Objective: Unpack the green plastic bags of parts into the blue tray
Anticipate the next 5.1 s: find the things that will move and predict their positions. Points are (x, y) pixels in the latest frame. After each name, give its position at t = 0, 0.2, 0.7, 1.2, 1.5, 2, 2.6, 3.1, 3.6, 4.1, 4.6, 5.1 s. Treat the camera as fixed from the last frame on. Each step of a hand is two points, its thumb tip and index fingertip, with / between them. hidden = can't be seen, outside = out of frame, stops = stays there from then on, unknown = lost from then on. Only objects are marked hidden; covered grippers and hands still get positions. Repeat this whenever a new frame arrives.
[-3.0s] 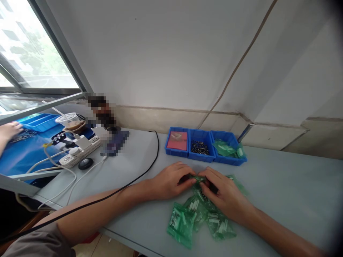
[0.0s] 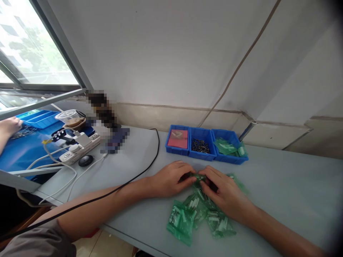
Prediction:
green plastic bag of parts: (199, 178) (199, 178) (199, 178) (199, 178) (199, 178) (199, 176) (198, 175) (199, 180) (200, 172) (204, 170) (226, 146) (229, 146)
bright green plastic bag of parts: (181, 222) (181, 222) (181, 222) (181, 222) (181, 222) (181, 222) (181, 222) (181, 222) (181, 222) (181, 222) (187, 206) (187, 193)
left hand: (197, 180)/(196, 178) (197, 180)/(196, 178) (197, 180)/(196, 179) (197, 180)/(196, 179) (197, 180)/(196, 179) (196, 177)/(193, 178) (192, 182)/(199, 168) (196, 182)/(200, 171) (193, 170)/(190, 180) (197, 176)/(189, 183) (204, 207)/(194, 190) (200, 197)/(198, 184)
right hand: (203, 180)/(199, 182) (203, 181)/(200, 183) (203, 180)/(200, 183) (203, 180)/(200, 182) (203, 180)/(200, 183) (203, 178)/(202, 185) (207, 176)/(208, 170) (209, 175)/(203, 175) (208, 176)/(206, 170) (210, 173)/(207, 174) (228, 158)/(228, 148) (220, 161)/(220, 153)

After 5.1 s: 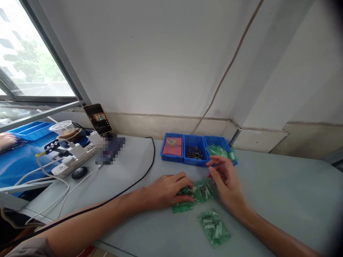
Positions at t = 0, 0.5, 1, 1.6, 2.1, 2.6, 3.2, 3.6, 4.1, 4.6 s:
bright green plastic bag of parts: (182, 201) (187, 186) (190, 184) (191, 183) (189, 175) (189, 183) (204, 157) (217, 152) (220, 152) (220, 152)
green plastic bag of parts: (190, 215) (190, 215) (190, 215) (190, 215) (190, 215) (190, 215) (193, 197) (190, 201) (186, 187) (188, 179)
left hand: (194, 204)/(192, 190) (186, 173)/(185, 173) (190, 174)/(184, 174) (189, 186)/(193, 176) (183, 169)/(178, 183) (186, 174)/(179, 187) (196, 202)/(200, 190) (197, 218)/(198, 196) (192, 195)/(193, 183) (187, 181)/(192, 178)
right hand: (211, 167)/(211, 158) (194, 191)/(188, 184) (193, 192)/(190, 181) (200, 178)/(197, 180) (201, 181)/(195, 178) (200, 184)/(197, 186) (212, 167)/(207, 162) (215, 162)/(222, 148) (201, 172)/(198, 175) (194, 184)/(195, 188)

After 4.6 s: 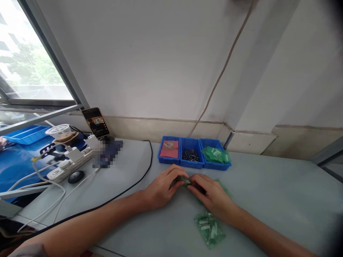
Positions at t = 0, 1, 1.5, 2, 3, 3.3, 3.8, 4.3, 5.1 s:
green plastic bag of parts: (184, 181) (186, 178) (188, 180) (185, 176) (186, 176) (192, 169) (212, 153) stops
green plastic bag of parts: (201, 194) (201, 194) (201, 194) (201, 194) (201, 194) (201, 194) (201, 194) (198, 193) (188, 182)
left hand: (183, 182)/(188, 179) (181, 176)/(182, 167) (184, 178)/(181, 182) (178, 172)/(181, 167) (181, 173)/(177, 180) (182, 175)/(180, 182) (194, 218)/(195, 195) (192, 208)/(193, 199) (189, 198)/(187, 185)
right hand: (190, 186)/(191, 189) (198, 181)/(188, 177) (196, 179)/(191, 182) (197, 180)/(190, 178) (199, 184)/(192, 186) (203, 175)/(197, 177) (208, 165)/(210, 151) (200, 171)/(197, 175) (193, 178)/(191, 179)

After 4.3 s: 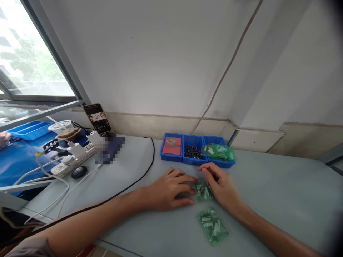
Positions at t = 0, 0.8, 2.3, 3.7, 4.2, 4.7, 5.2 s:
green plastic bag of parts: (203, 192) (192, 180) (188, 180) (190, 176) (191, 174) (192, 177) (202, 167)
left hand: (194, 206)/(195, 196) (191, 195)/(190, 182) (183, 172)/(181, 175) (184, 176)/(187, 175) (183, 171)/(179, 180) (184, 174)/(183, 181) (185, 177)/(187, 174)
right hand: (203, 169)/(200, 173) (196, 175)/(193, 176) (198, 182)/(195, 177) (199, 181)/(193, 178) (200, 179)/(195, 168) (199, 178)/(196, 181) (210, 167)/(203, 167)

